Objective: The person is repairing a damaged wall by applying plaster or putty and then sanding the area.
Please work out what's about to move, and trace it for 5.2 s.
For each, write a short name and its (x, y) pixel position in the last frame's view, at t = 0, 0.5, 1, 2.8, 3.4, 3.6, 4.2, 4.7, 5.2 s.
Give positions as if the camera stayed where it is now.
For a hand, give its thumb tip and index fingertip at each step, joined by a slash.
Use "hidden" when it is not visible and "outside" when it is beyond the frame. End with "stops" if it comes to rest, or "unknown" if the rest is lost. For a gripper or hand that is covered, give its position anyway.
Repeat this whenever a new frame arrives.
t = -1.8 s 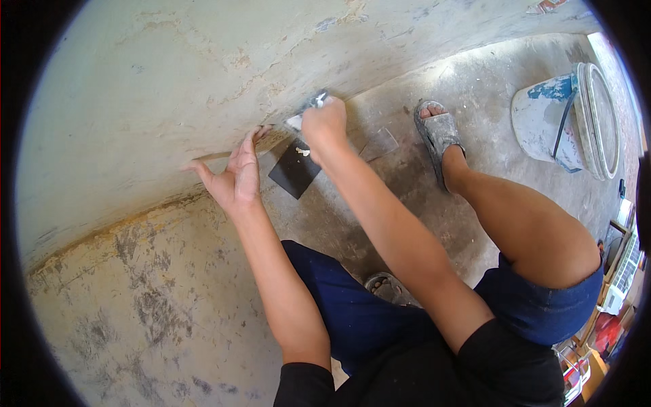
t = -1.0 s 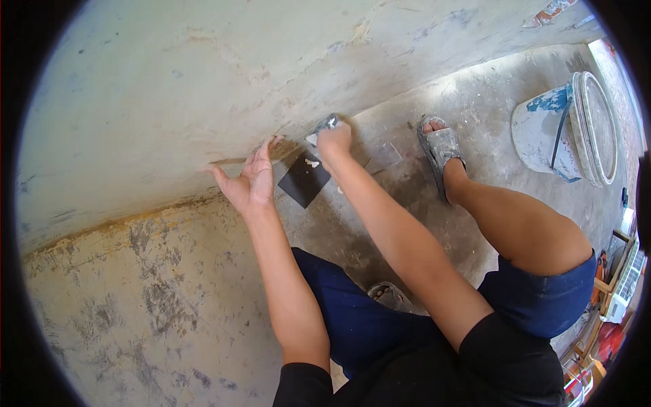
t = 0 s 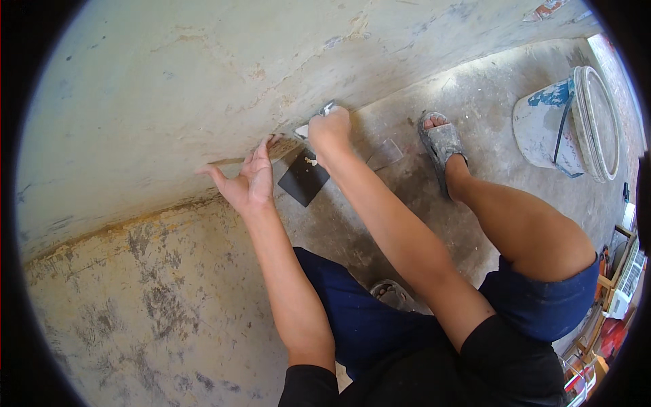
dark sandpaper sheet with heavy white plaster stains: (315, 121) (306, 120) (318, 116) (372, 158) (364, 159) (363, 158) (359, 135) (388, 152) (360, 132)
right hand: (320, 117)/(317, 118) (314, 117)/(313, 113) (315, 115)/(313, 114) (360, 151)/(352, 150) (360, 140)/(362, 143) (366, 136)/(372, 144) (367, 132)/(362, 130) (375, 135)/(375, 125) (374, 127)/(382, 122)

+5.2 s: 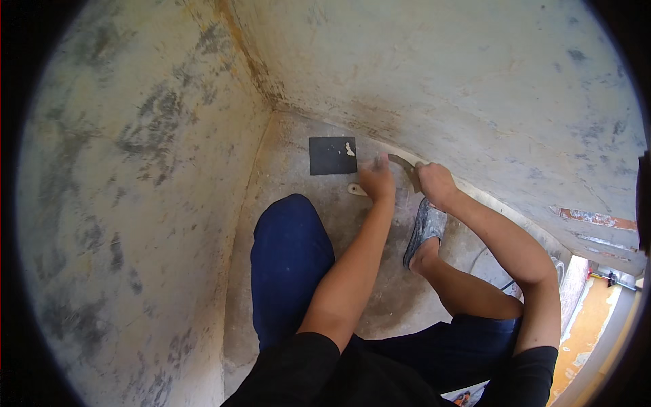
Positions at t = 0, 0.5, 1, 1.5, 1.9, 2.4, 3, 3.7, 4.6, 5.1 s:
dark sandpaper sheet with heavy white plaster stains: (406, 169) (408, 144) (412, 139) (421, 146) (421, 146) (422, 150) (415, 141) (414, 137) (399, 132) (397, 136)
left hand: (387, 153)/(383, 159) (414, 138)/(407, 138) (406, 137)/(408, 139) (415, 142)/(415, 144) (417, 142)/(417, 144) (417, 144)/(412, 141) (409, 135)/(407, 134) (407, 134)/(409, 136) (397, 136)/(398, 135) (398, 139)/(399, 137)
right hand: (418, 176)/(425, 178) (425, 159)/(423, 153) (418, 157)/(417, 146) (426, 163)/(425, 154) (427, 167)/(427, 159) (426, 169)/(428, 160) (424, 161)/(426, 155) (426, 155)/(427, 156) (413, 152)/(412, 150) (410, 154)/(408, 153)

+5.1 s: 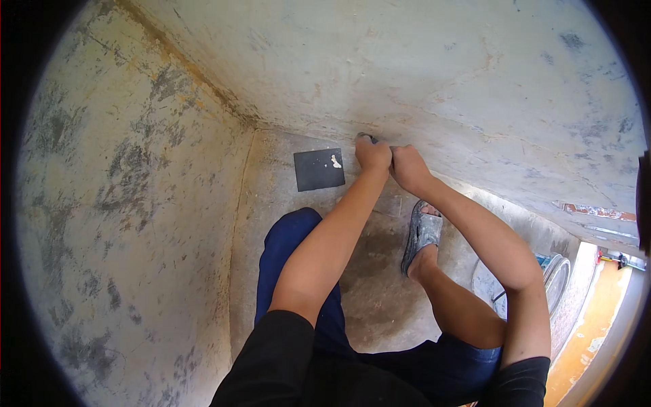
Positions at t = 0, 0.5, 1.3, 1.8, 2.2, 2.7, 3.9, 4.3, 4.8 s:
dark sandpaper sheet with heavy white plaster stains: (378, 142) (375, 143) (385, 167) (385, 149) (386, 152) (381, 152) (367, 143) (377, 146) (367, 140)
left hand: (381, 145)/(381, 143) (374, 146)/(374, 145) (384, 167)/(385, 165) (376, 139)/(379, 140) (375, 143)/(380, 142) (361, 144)/(360, 141) (354, 133)/(354, 134) (363, 134)/(362, 137) (357, 135)/(358, 135)
right hand: (393, 161)/(392, 159) (390, 162)/(390, 159) (397, 185)/(398, 180) (388, 146)/(391, 148) (392, 153)/(392, 152) (389, 155)/(387, 153) (370, 141)/(375, 142) (376, 144)/(383, 146) (371, 141)/(377, 144)

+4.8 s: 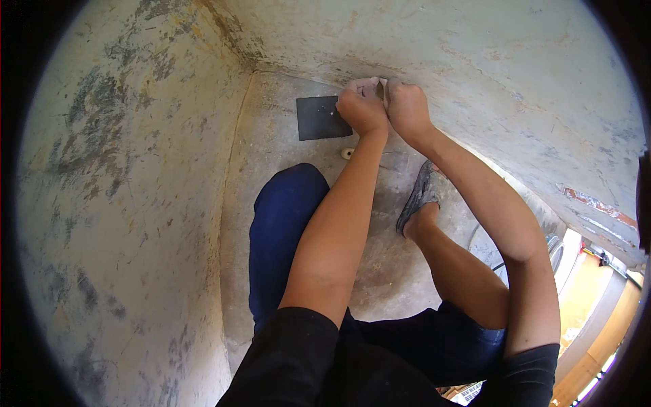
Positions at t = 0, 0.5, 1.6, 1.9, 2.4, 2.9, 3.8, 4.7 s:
dark sandpaper sheet with heavy white plaster stains: (381, 91) (382, 90) (383, 91) (383, 89) (384, 92) (405, 117) (416, 161) (415, 157)
left hand: (371, 84)/(372, 84) (369, 84)/(370, 85) (368, 86)/(369, 84) (368, 83)/(369, 84) (369, 87)/(374, 86) (391, 115)/(390, 114) (429, 142)/(426, 120) (411, 141)/(401, 137)
right hand: (386, 92)/(392, 95) (391, 97)/(393, 97) (388, 94)/(392, 96) (388, 94)/(392, 97) (388, 96)/(391, 99) (405, 111)/(414, 118) (438, 150)/(431, 141) (425, 169)/(424, 158)

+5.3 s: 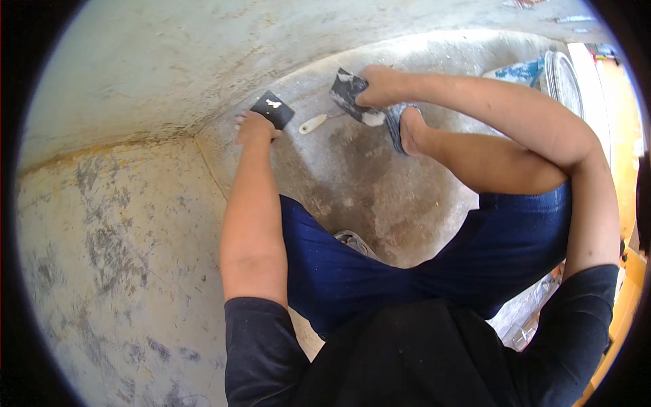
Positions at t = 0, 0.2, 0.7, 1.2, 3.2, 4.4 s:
dark sandpaper sheet with heavy white plaster stains: (355, 98) (354, 97) (357, 92) (363, 49) (522, 77) (502, 71)
dark sandpaper sheet with a small white spot: (272, 111) (273, 111) (299, 108) (313, 73) (533, 40) (527, 49)
left hand: (278, 133)/(246, 115) (281, 134)/(243, 112) (287, 122)/(275, 120) (310, 83)/(306, 82) (511, 71)/(498, 46) (489, 57)/(463, 13)
right hand: (360, 100)/(363, 96) (357, 101)/(363, 95) (365, 99)/(362, 92) (360, 42)/(360, 40) (504, 135)/(521, 123) (495, 115)/(513, 117)

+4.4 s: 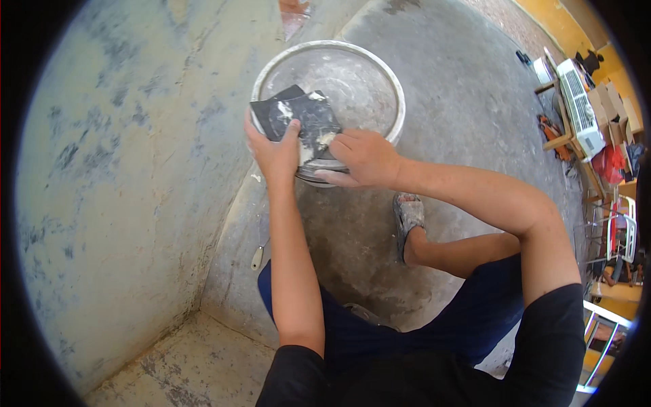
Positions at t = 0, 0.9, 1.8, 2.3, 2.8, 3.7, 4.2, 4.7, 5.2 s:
dark sandpaper sheet with heavy white plaster stains: (303, 128) (336, 153) (356, 140) (344, 148) (349, 170) (363, 171) (361, 167) (357, 151) (456, 190)
dark sandpaper sheet with a small white spot: (285, 101) (310, 126) (308, 136) (311, 131) (309, 154) (319, 162) (316, 159) (338, 131) (419, 202)
left hand: (291, 125)/(248, 115) (324, 148)/(284, 130) (344, 151)/(339, 122) (349, 164)/(339, 136) (350, 172)/(346, 151) (355, 173)/(353, 147) (357, 172)/(352, 144) (339, 145)/(315, 129) (444, 196)/(409, 197)
right hand: (323, 175)/(339, 157) (359, 200)/(377, 180) (357, 166)/(360, 132) (361, 171)/(356, 138) (366, 180)/(358, 148) (368, 179)/(360, 146) (367, 177)/(359, 145) (366, 171)/(361, 131) (451, 195)/(432, 171)

